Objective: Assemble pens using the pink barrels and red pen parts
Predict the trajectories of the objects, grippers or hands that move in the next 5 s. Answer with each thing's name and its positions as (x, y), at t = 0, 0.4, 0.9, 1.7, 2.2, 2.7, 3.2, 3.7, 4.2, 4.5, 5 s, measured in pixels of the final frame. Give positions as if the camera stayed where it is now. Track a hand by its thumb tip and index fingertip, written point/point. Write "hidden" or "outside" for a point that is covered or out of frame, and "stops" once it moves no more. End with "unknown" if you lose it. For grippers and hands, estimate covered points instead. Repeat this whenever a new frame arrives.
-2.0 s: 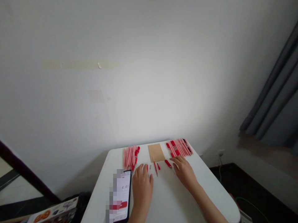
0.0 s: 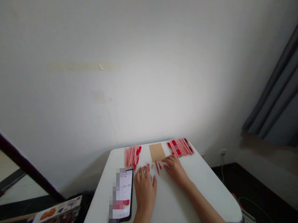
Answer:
small red pen plug: (160, 166) (160, 166) (161, 165) (163, 163) (164, 161) (165, 163) (165, 164) (164, 164) (164, 163) (163, 162) (161, 161)
left hand: (151, 176)/(148, 167) (158, 168)/(156, 162) (159, 167)/(156, 162) (158, 166)/(159, 165) (159, 165)/(160, 164) (160, 165)/(161, 165) (160, 165)/(161, 165) (160, 165)/(161, 164) (160, 164)/(161, 163) (158, 164)/(159, 163) (157, 163)/(158, 162)
right hand: (165, 165)/(161, 162) (168, 162)/(164, 159) (167, 161)/(165, 161) (169, 161)/(165, 159) (167, 162)/(164, 161) (167, 162)/(165, 161) (167, 162)/(166, 163) (167, 162)/(166, 163) (167, 161)/(165, 160) (171, 161)/(165, 162) (172, 167)/(165, 168)

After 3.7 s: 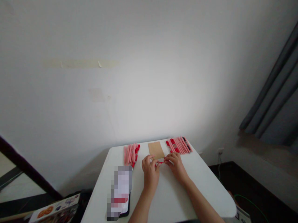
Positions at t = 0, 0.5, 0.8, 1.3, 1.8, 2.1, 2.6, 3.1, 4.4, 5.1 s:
left hand: (158, 163)/(159, 162) (158, 163)/(159, 161) (156, 162)/(157, 161) (155, 162)/(157, 160) (155, 161)/(157, 160) (154, 161)/(156, 160) (157, 162)/(158, 160) (159, 162)/(159, 161) (149, 164)/(149, 161) (149, 164)/(149, 163)
right hand: (165, 160)/(164, 161) (165, 160)/(163, 158) (169, 159)/(164, 160) (170, 165)/(163, 166) (167, 161)/(165, 162) (171, 157)/(167, 157) (169, 158)/(165, 158) (167, 160)/(163, 159) stops

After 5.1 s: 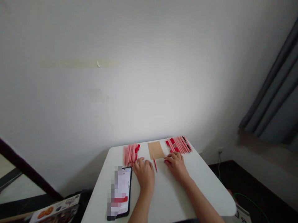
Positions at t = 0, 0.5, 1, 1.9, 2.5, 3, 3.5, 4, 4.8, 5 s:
thin pink pen barrel: (156, 165) (156, 165) (156, 167) (157, 166) (161, 160) (160, 161) stops
left hand: (149, 163)/(149, 163) (148, 162)/(149, 162) (147, 161)/(148, 160) (146, 160)/(147, 160) (150, 161)/(151, 160) (154, 162)/(155, 162) stops
right hand: (166, 161)/(164, 159) (160, 164)/(155, 164) (158, 166)/(153, 167) (157, 165)/(155, 167) (164, 159)/(161, 160) (166, 159)/(163, 160) (164, 160)/(161, 161) stops

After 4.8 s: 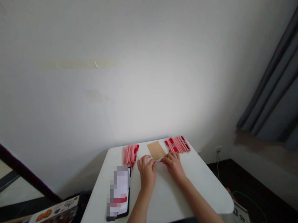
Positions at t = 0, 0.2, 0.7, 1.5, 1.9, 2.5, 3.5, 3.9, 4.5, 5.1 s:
left hand: (154, 162)/(156, 162) (154, 163)/(156, 162) (156, 163)/(157, 163) (155, 163)/(156, 162) (155, 163)/(156, 162) (149, 162)/(149, 160) (147, 162)/(148, 161) (150, 162)/(151, 160) (151, 162)/(152, 160) (153, 162)/(154, 160)

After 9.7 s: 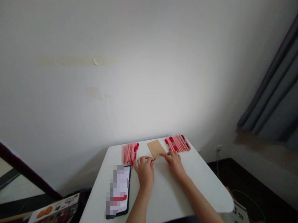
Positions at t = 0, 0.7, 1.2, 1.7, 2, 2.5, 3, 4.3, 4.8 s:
right hand: (169, 158)/(160, 153) (167, 158)/(159, 156) (164, 159)/(158, 158) (163, 161)/(158, 159) (163, 160)/(158, 159) (163, 160)/(159, 159) (163, 160)/(159, 160) (162, 160)/(162, 161) (162, 160)/(162, 160)

